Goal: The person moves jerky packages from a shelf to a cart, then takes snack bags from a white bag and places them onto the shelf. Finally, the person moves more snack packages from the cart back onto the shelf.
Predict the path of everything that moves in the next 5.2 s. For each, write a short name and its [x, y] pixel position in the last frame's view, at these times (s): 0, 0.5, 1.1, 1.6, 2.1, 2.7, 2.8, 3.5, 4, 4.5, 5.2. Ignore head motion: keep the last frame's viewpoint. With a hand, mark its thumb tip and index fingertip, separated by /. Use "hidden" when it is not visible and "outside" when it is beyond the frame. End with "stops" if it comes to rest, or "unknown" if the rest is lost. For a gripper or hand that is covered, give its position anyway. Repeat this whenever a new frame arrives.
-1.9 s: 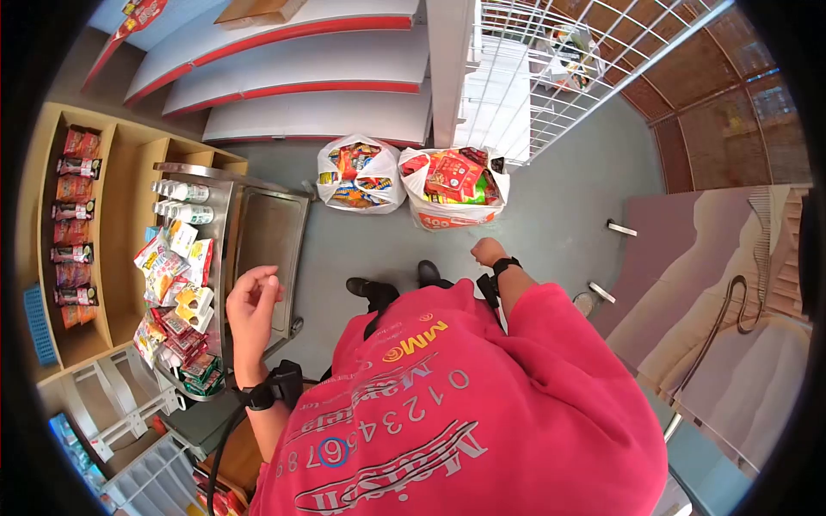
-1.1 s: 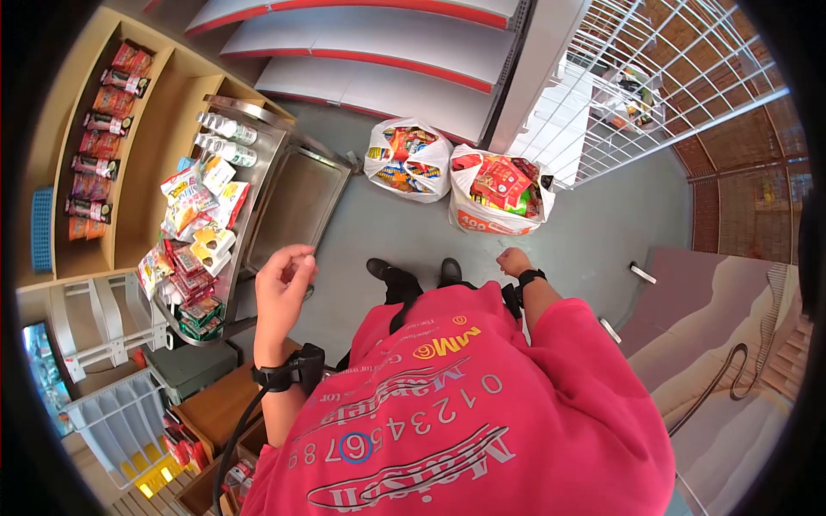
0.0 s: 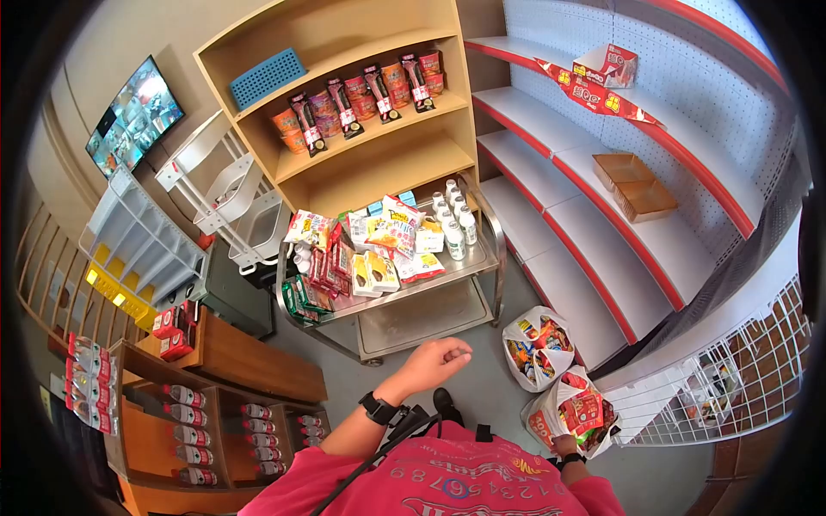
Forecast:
red chip bag: [546, 335] [546, 335] [546, 335] [546, 335] [546, 335] [546, 335] [546, 335] [546, 335] [546, 335] [542, 334] [533, 349]
white plastic shopping bag of snacks: [538, 347] [538, 347] [538, 347] [538, 347] [538, 347] [538, 347] [538, 347] [538, 347] [538, 347] [542, 335] [545, 328]
left hand: [468, 360]/[469, 351] [451, 378]/[452, 369] [480, 379]/[481, 371] [466, 381]/[468, 374] [441, 388]/[442, 380] [404, 378]/[404, 370] [404, 372]/[405, 364] [482, 315]/[483, 314] [524, 361]/[525, 358] [528, 329]/[524, 323] [528, 334]/[523, 325]
right hand: [553, 438]/[551, 443] [554, 438]/[552, 442] [563, 455]/[560, 463] [559, 454]/[556, 460] [555, 450]/[554, 454] [547, 438]/[549, 442] [544, 440]/[549, 442] [523, 405]/[523, 410] [533, 387]/[532, 391] [546, 345]/[555, 335] [538, 360]/[552, 353]

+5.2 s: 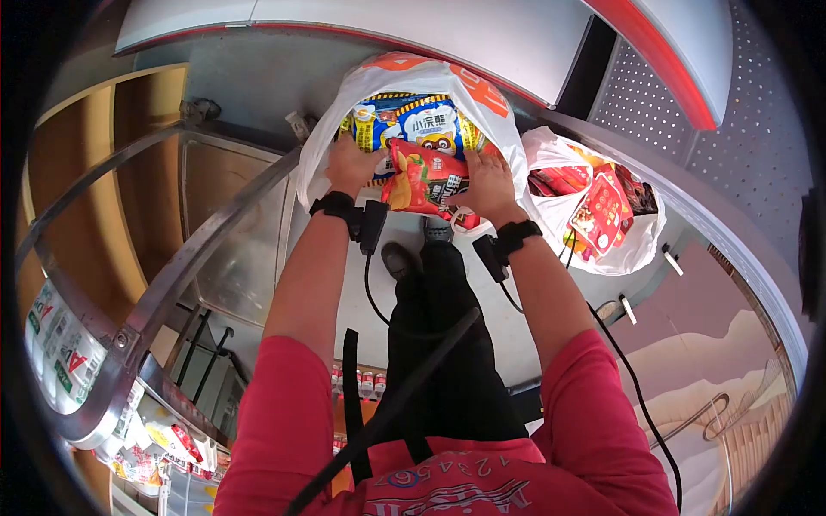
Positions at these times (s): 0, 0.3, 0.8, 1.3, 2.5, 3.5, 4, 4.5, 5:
blue and yellow noodle snack pack: [372, 132] [375, 137] [380, 248] [391, 493] hidden hidden hidden [91, 459] [90, 458]
blue and yellow noodle snack pack: hidden hidden [369, 214] [385, 361] hidden hidden hidden hidden hidden
red chip bag: [425, 179] [435, 174] [474, 151] [504, 212] hidden hidden hidden hidden hidden
left hand: [385, 152]/[358, 139] [386, 153]/[364, 142] [375, 227]/[358, 208] [367, 423]/[333, 358] unknown
right hand: [453, 201]/[470, 153] [464, 203]/[478, 163] [492, 170]/[517, 143] [467, 354]/[467, 312] unknown

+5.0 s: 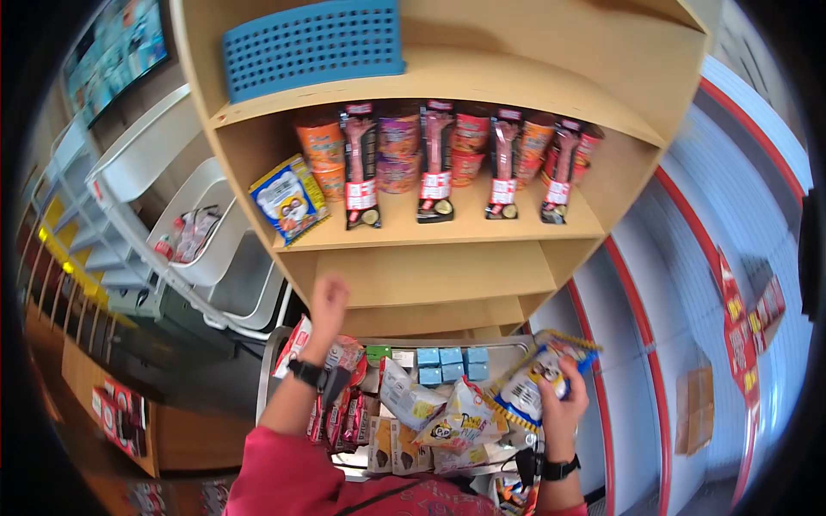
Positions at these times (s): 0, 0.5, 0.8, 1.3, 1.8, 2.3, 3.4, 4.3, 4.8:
blue and yellow noodle snack pack: [542, 379] [483, 355] [495, 357] [609, 284] [613, 202] [602, 193] stops
left hand: [344, 290]/[336, 277] [444, 366]/[448, 351] [466, 359]/[464, 350] [580, 341]/[602, 323] [488, 370]/[493, 361] [484, 364]/[486, 356] [490, 367]/[491, 360] [499, 391]/[498, 385] [391, 498]/[387, 492]
right hand: [542, 383]/[557, 365] [523, 364]/[560, 321] [551, 343]/[573, 301] [580, 303]/[582, 285] [607, 217]/[614, 215] [598, 211]/[606, 209] [602, 220]/[607, 220] [653, 250]/[646, 248] [657, 415]/[655, 420]

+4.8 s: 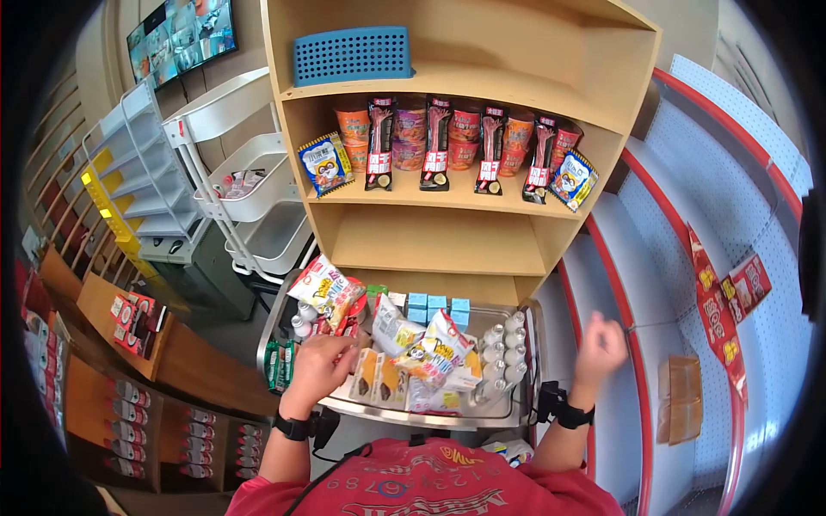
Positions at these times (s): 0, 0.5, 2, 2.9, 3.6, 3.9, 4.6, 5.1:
left hand: [354, 351]/[353, 344] [305, 402]/[304, 395] [288, 423]/[287, 416] [295, 421]/[294, 414] [305, 421]/[303, 414] [308, 419]/[306, 412] [311, 413]/[311, 406] [326, 409]/[325, 404]
right hand: [594, 317]/[594, 324] [455, 416]/[462, 411] [466, 444]/[473, 437] [475, 441]/[483, 436] [483, 443]/[491, 436] [487, 442]/[496, 436] [493, 434]/[501, 426] [503, 432]/[511, 423]

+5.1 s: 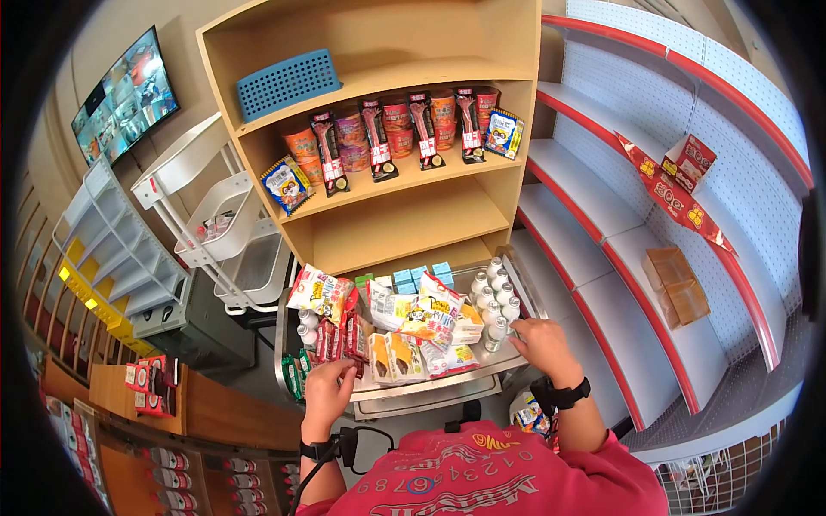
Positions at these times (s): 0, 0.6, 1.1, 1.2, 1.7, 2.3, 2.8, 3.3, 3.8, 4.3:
left hand: [353, 370]/[351, 366] [353, 368]/[351, 364] [346, 371]/[344, 366] [346, 372]/[344, 366] [345, 370]/[344, 364] [340, 370]/[338, 365] [345, 372]/[343, 365] [362, 360]/[361, 354] [358, 345]/[355, 342] [351, 356]/[349, 350]
right hand: [515, 340]/[518, 330] [512, 339]/[515, 328] [506, 339]/[510, 330] [506, 339]/[510, 331] [506, 341]/[509, 331] [500, 341]/[503, 332] [511, 348]/[513, 339] [508, 341]/[516, 324] [489, 325]/[503, 318] [489, 330]/[504, 322]

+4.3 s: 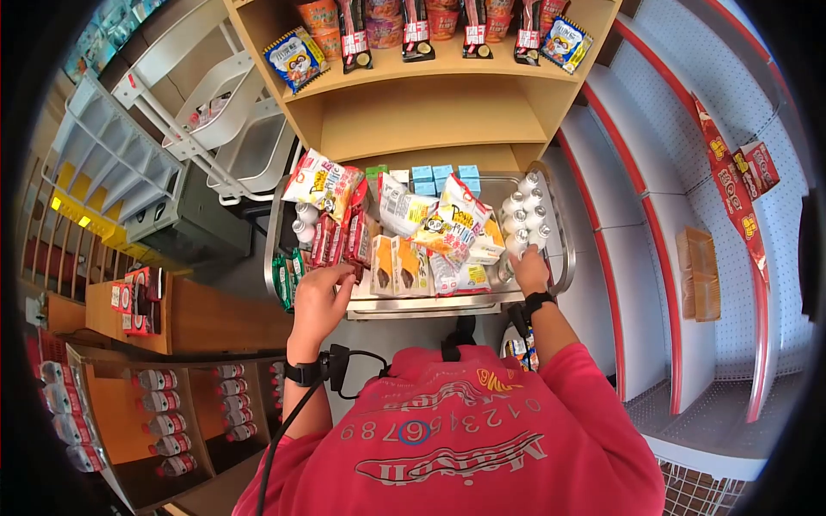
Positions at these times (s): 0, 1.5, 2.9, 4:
white and red Panda snack bag: [453, 221] [463, 215] [409, 221] [495, 212]
left hand: [351, 279]/[349, 271] [455, 229]/[433, 211] [389, 248]/[390, 211] [459, 251]/[459, 234]
right hand: [511, 257]/[530, 252] [496, 233]/[493, 208] [463, 200]/[450, 202] [497, 256]/[501, 239]

